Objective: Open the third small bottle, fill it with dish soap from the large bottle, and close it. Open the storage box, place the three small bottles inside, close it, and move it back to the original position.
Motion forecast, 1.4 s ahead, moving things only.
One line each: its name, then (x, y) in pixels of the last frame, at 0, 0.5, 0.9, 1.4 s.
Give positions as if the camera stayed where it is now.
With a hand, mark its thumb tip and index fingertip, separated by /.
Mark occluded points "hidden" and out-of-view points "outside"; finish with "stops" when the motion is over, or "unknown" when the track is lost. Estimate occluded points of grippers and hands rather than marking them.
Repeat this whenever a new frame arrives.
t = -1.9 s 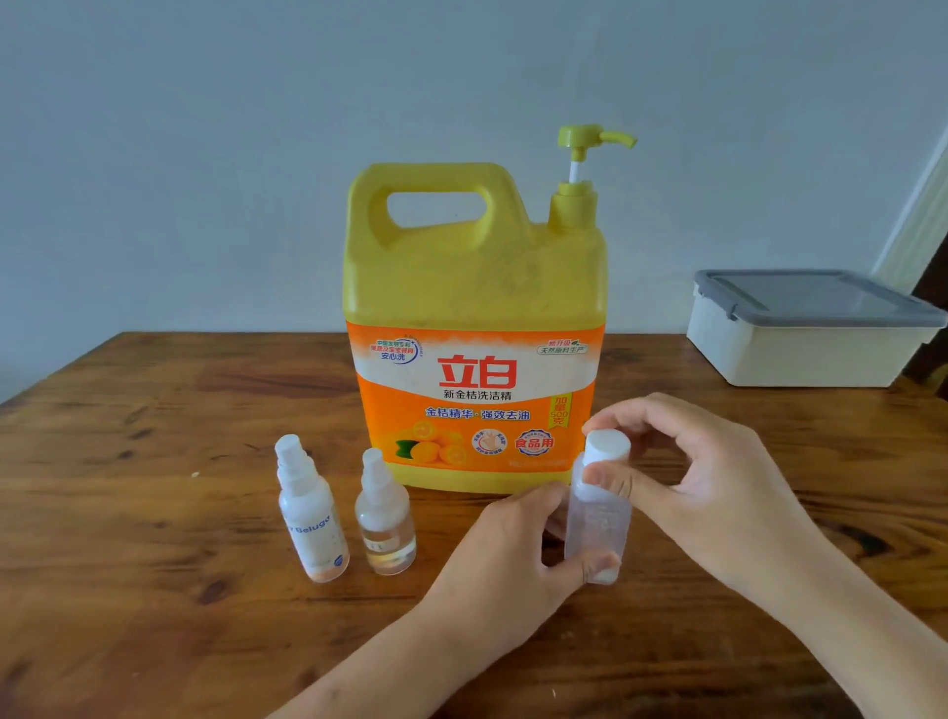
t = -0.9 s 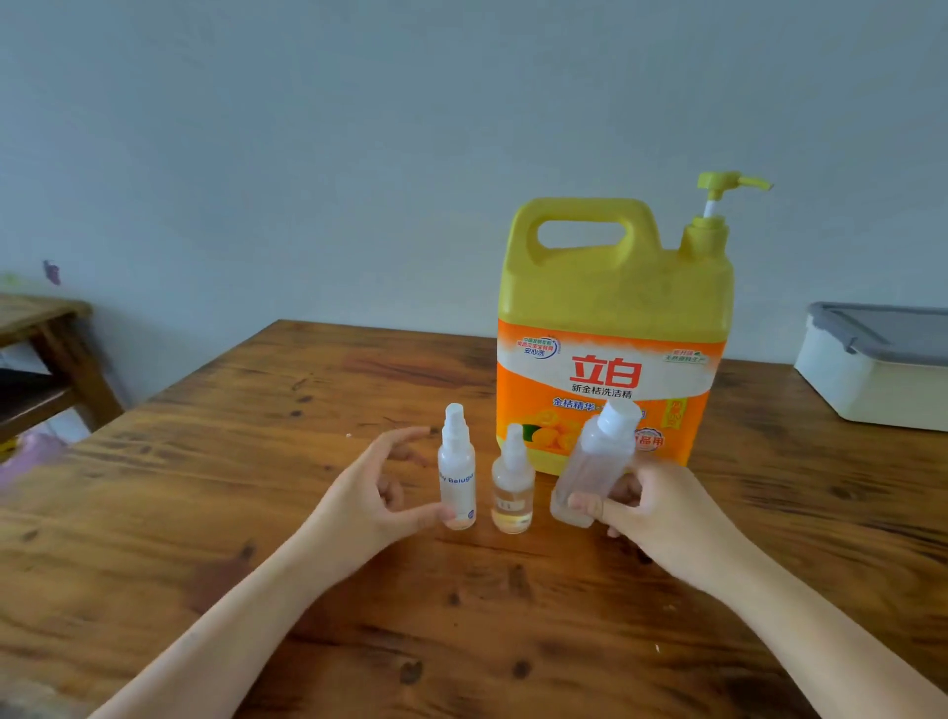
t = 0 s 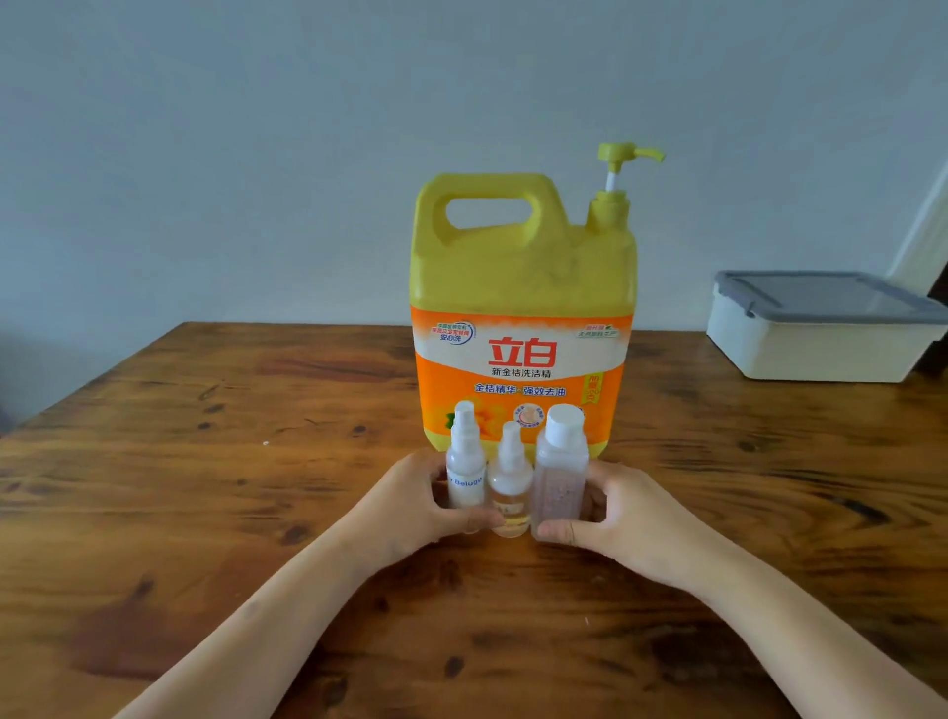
small white spray bottle with blue lettering: (467, 470) (515, 436) (515, 436) hidden
small clear spray bottle: (510, 485) (541, 456) (541, 456) hidden
small frosted bottle with white cap: (560, 474) (573, 459) (573, 459) hidden
left hand: (509, 516)/(495, 478) (385, 437)/(364, 432) (855, 390)/(880, 384) (820, 339)/(774, 294)
right hand: (530, 528)/(526, 462) (661, 459)/(656, 439) (907, 379)/(909, 368) (909, 345)/outside

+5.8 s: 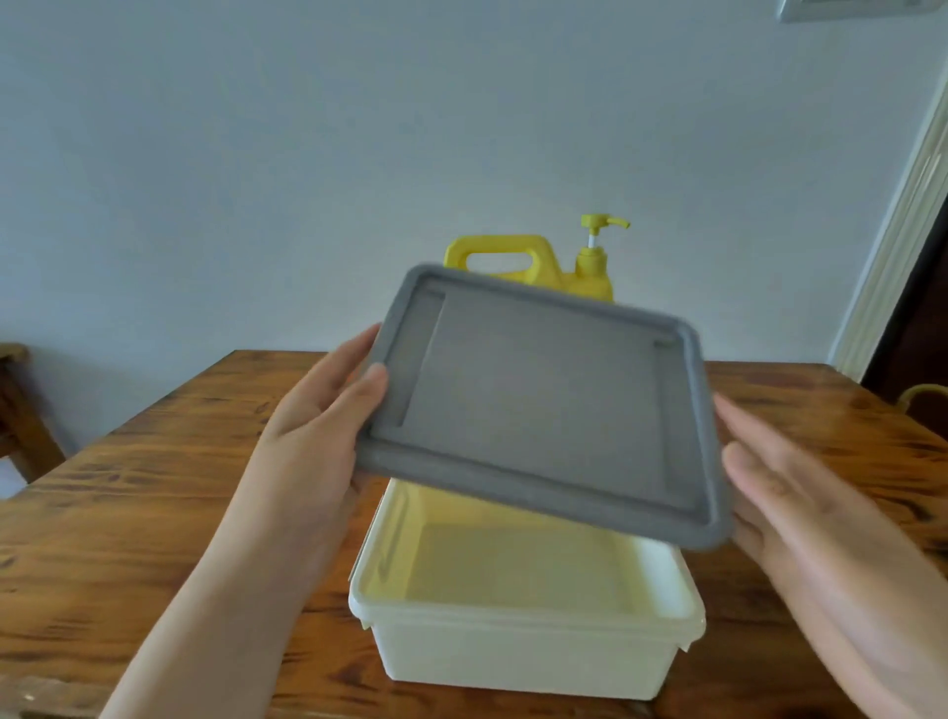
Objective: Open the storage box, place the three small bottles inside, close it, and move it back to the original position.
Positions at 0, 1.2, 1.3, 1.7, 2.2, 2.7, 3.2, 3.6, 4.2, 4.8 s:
small white spray bottle with blue lettering: hidden (482, 427) (482, 427) (479, 433) (431, 333) (444, 568) (431, 568) (421, 569) stops
small clear spray bottle: hidden (517, 435) (517, 435) (517, 435) (517, 432) (513, 436) (515, 431) (518, 455) (460, 581) (462, 580)
small frosted bottle with white cap: hidden (556, 433) (556, 433) (556, 433) (556, 433) (556, 433) (556, 433) (556, 433) (556, 433) (568, 418)
white plastic storage box: (526, 593) (526, 593) (526, 593) (526, 593) (526, 593) (526, 593) (526, 593) (526, 593) (523, 579) (524, 570)
gray storage box lid: (544, 403) (713, 524) stops
left hand: (378, 367)/(400, 325) (455, 424)/(470, 409) (473, 406)/(469, 388) (496, 411)/(488, 417) (425, 237)/(430, 247) (492, 499)/(487, 520) (466, 566)/(464, 538) (436, 434)/(447, 428) (418, 465)/(441, 453) (418, 465)/(439, 460)
right hand: (713, 461)/(687, 385) (779, 460)/(787, 432) (685, 419)/(685, 395) (509, 413)/(517, 384) (500, 424)/(508, 429) (498, 422)/(514, 439) (528, 400)/(512, 410) (522, 351)/(509, 382) (468, 532)/(474, 541) (555, 395)/(573, 399)

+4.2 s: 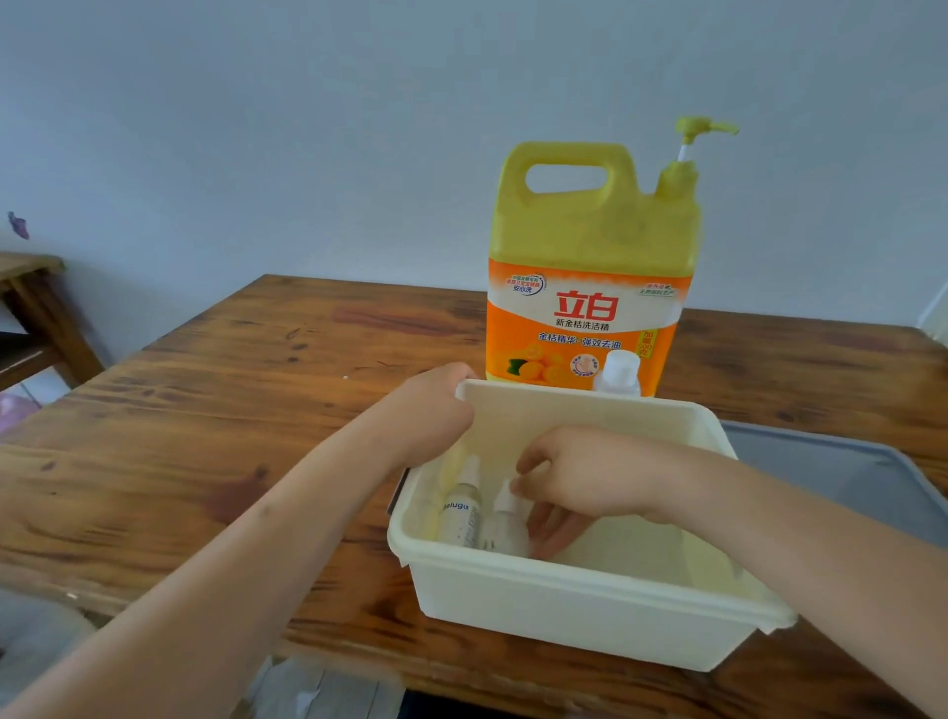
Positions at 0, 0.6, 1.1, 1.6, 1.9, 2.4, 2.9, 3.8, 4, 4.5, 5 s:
small frosted bottle with white cap: (618, 377) (636, 363) (591, 486) (567, 524) (552, 523) (552, 523) (552, 523) hidden hidden hidden hidden
white plastic storage box: (581, 534) (583, 524) (585, 525) (588, 527) (585, 525) (570, 521) (563, 508) (586, 591) (585, 593) (581, 618) (589, 620)
gray storage box lid: (837, 482) (837, 482) (837, 482) (837, 482) (837, 482) (822, 507) (854, 508) (591, 491) (588, 482) (591, 493) (596, 490)
left hand: (461, 402)/(484, 392) (461, 402)/(483, 398) (464, 400)/(485, 393) (461, 402)/(483, 394) (464, 400)/(482, 400) (461, 407)/(487, 398) (454, 409)/(484, 399) (471, 372)/(488, 385) (477, 394)/(481, 402) (452, 441)/(473, 457) (487, 443)/(464, 423)
right hand: (513, 477)/(517, 487) (622, 336)/(639, 343) (569, 384)/(586, 416) (544, 500)/(564, 496) (565, 433)/(553, 428) (743, 436)/(739, 422) (791, 406)/(800, 421) (526, 370)/(542, 399) (514, 373)/(534, 403) (723, 453)/(669, 455) (647, 464)/(706, 391)

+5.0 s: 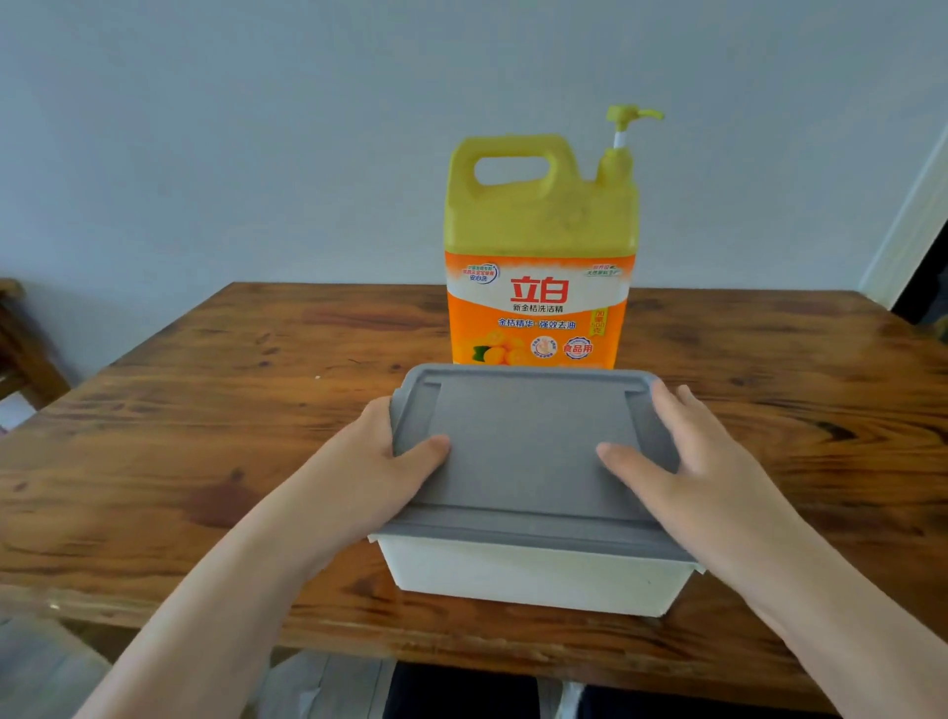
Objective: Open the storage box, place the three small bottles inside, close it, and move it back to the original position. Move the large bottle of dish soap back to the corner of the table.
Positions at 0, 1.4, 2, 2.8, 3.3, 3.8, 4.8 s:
large yellow dish soap pump bottle: (541, 261) (541, 261) (541, 261) (541, 261) (541, 261) (545, 282) (706, 285)
white plastic storage box: (533, 568) (786, 347) (798, 308) (831, 293) (844, 284) stops
gray storage box lid: (533, 452) (791, 289) (803, 260) (839, 251) (854, 239) stops
left hand: (447, 425)/(427, 409) (746, 337)/(675, 283) (749, 317)/(723, 273) (781, 323)/(751, 296) (675, 374)/(691, 358) (551, 361)/(488, 299) (709, 382)/(635, 302)
right hand: (591, 430)/(646, 361) (882, 304)/(925, 317) (828, 322)/(885, 326) (787, 326)/(857, 316) (690, 276)/(680, 276) (639, 250)/(596, 270) (721, 370)/(759, 314)

